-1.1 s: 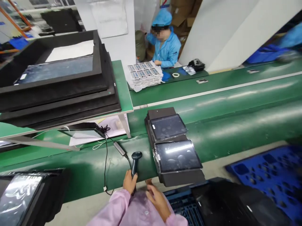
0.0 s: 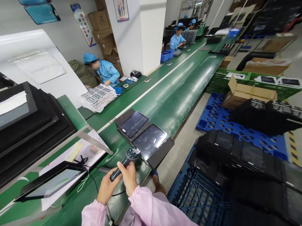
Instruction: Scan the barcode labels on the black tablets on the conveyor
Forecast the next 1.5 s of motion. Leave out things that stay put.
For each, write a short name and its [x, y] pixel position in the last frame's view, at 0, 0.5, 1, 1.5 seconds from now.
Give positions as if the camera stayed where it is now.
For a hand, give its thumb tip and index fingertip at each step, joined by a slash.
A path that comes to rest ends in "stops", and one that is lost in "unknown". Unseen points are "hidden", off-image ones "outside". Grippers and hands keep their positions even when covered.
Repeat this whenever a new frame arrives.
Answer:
left hand: [122, 174]/[121, 169] [122, 174]/[122, 169] [121, 177]/[121, 172] [122, 181]/[122, 176]
right hand: [120, 162]/[124, 161] [120, 162]/[124, 160] [119, 165]/[124, 163] [119, 169]/[124, 166]

